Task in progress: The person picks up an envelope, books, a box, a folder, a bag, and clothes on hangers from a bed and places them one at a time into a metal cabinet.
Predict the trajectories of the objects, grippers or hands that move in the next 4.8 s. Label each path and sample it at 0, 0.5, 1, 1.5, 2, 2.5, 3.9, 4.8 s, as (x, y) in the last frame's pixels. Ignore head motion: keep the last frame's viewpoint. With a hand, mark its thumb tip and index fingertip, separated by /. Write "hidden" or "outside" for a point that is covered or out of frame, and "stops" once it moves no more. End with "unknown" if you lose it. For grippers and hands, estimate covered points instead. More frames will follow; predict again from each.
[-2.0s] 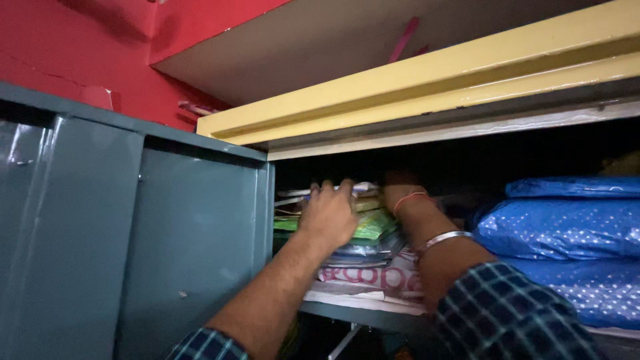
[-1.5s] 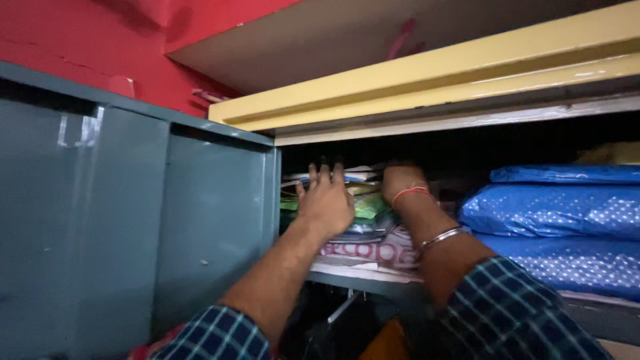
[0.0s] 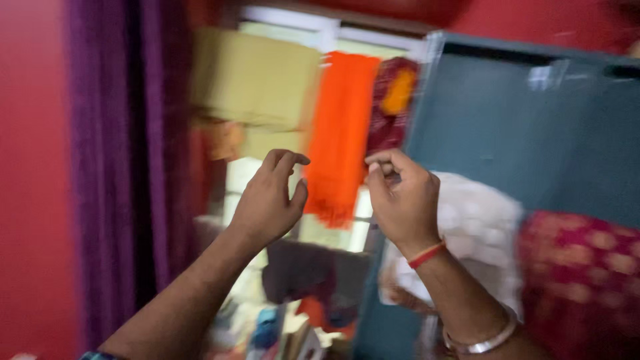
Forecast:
red velvet box with orange folder: hidden outside outside outside outside outside (386, 332) outside
left hand: (302, 184)/(303, 163) outside outside outside outside outside (331, 343)/(352, 299) (616, 204)/outside
right hand: (374, 166)/(370, 162) (158, 250)/(155, 248) outside outside outside outside outside outside

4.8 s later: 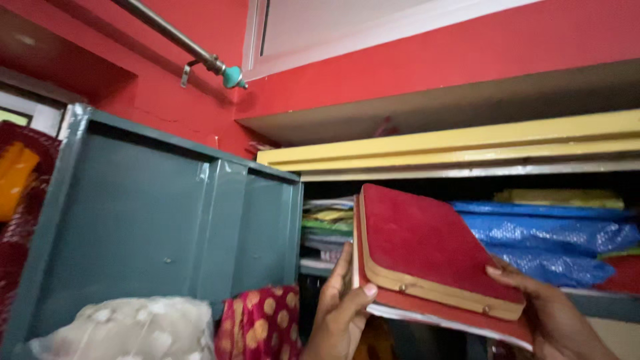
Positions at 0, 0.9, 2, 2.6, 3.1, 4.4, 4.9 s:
red velvet box with orange folder: (430, 250) (415, 235) (335, 189) (332, 190) (337, 196) (366, 207) hidden
left hand: (371, 287)/(357, 247) (367, 235)/(359, 206) (354, 202)/(337, 192) (350, 202)/(331, 196) (345, 216)/(327, 199) (214, 220)/(216, 182) unknown
right hand: (499, 275)/(492, 267) (461, 250)/(449, 245) (374, 182)/(372, 195) (361, 206)/(358, 197) (369, 217)/(374, 210) (269, 208)/(262, 209) outside

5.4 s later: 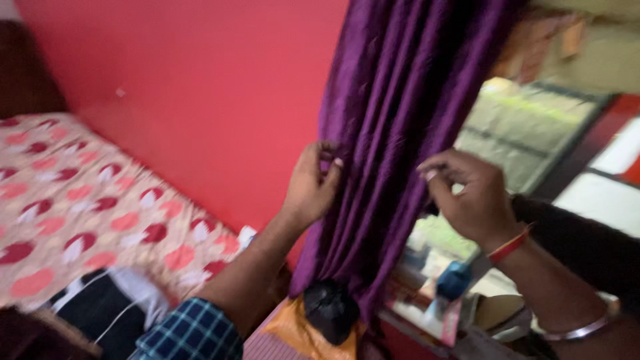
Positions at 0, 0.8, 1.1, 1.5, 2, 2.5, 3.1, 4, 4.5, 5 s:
knotted black plastic bag: (330, 310) (314, 306) (316, 305) (328, 334) (370, 347) outside outside outside hidden hidden
folded light blue cloth: hidden outside outside outside outside outside outside outside (326, 332) outside
left hand: (337, 161)/(332, 146) (297, 348)/(298, 343) (305, 357)/(304, 350) (307, 341)/(300, 339) (344, 338)/(348, 332) outside outside outside (273, 341)/(304, 335) (587, 331)/(593, 332)
right hand: (430, 173)/(422, 171) (319, 329)/(326, 288) (320, 321)/(329, 298) (338, 342)/(349, 324) outside/(398, 344) outside/(316, 355) outside outside (353, 356)/(348, 324) outside

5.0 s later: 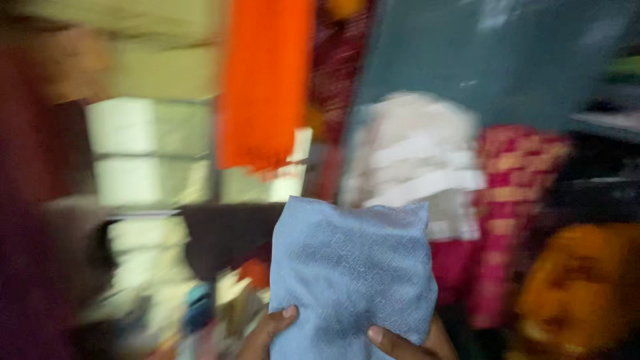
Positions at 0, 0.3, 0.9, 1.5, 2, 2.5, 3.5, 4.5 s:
folded light blue cloth: (352, 280) (603, 215) outside outside outside outside outside outside
left hand: (292, 300)/(304, 290) (524, 239)/(495, 186) outside outside outside outside outside outside
right hand: (386, 333)/(388, 278) (613, 262)/outside outside outside outside outside outside outside

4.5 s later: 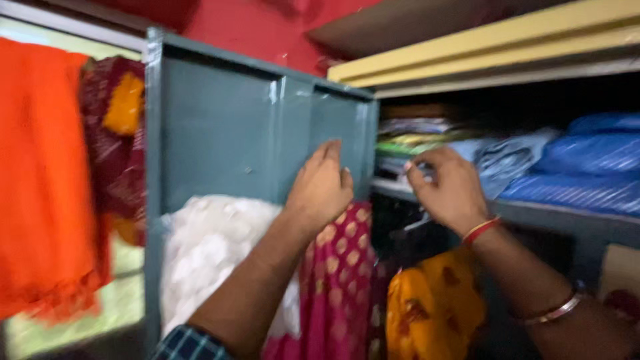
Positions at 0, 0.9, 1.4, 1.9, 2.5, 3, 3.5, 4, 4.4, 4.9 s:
knotted black plastic bag: hidden hidden hidden hidden hidden hidden outside (408, 181) (439, 133) (422, 116)
left hand: (344, 171)/(335, 141) outside unknown
right hand: (408, 167)/(416, 163) outside unknown

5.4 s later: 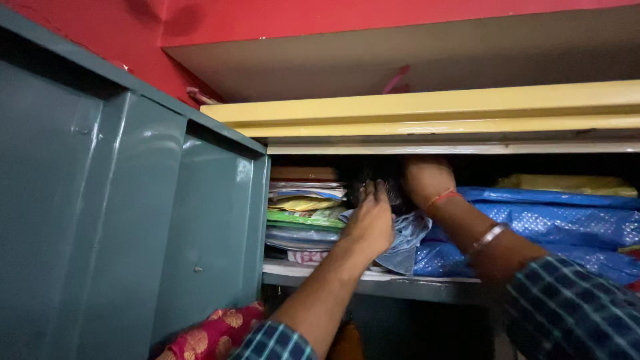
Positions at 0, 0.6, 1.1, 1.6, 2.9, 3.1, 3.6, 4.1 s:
knotted black plastic bag: (382, 188) (367, 175) (357, 175) (367, 173) hidden hidden hidden hidden
folded light blue cloth: (402, 242) (402, 227) (391, 223) (393, 215) (406, 224) (406, 224) hidden hidden
left hand: (388, 219)/(378, 181) (387, 217)/(377, 194) (370, 215)/(369, 191) (375, 213)/(371, 193) (348, 230)/(347, 214) (310, 223)/(312, 206) unknown
right hand: (407, 174)/(409, 163) (386, 161)/(381, 145) (363, 194)/(356, 171) (380, 179)/(384, 164) (383, 174)/(388, 180) (370, 183)/(375, 190) (210, 273)/(210, 271) unknown

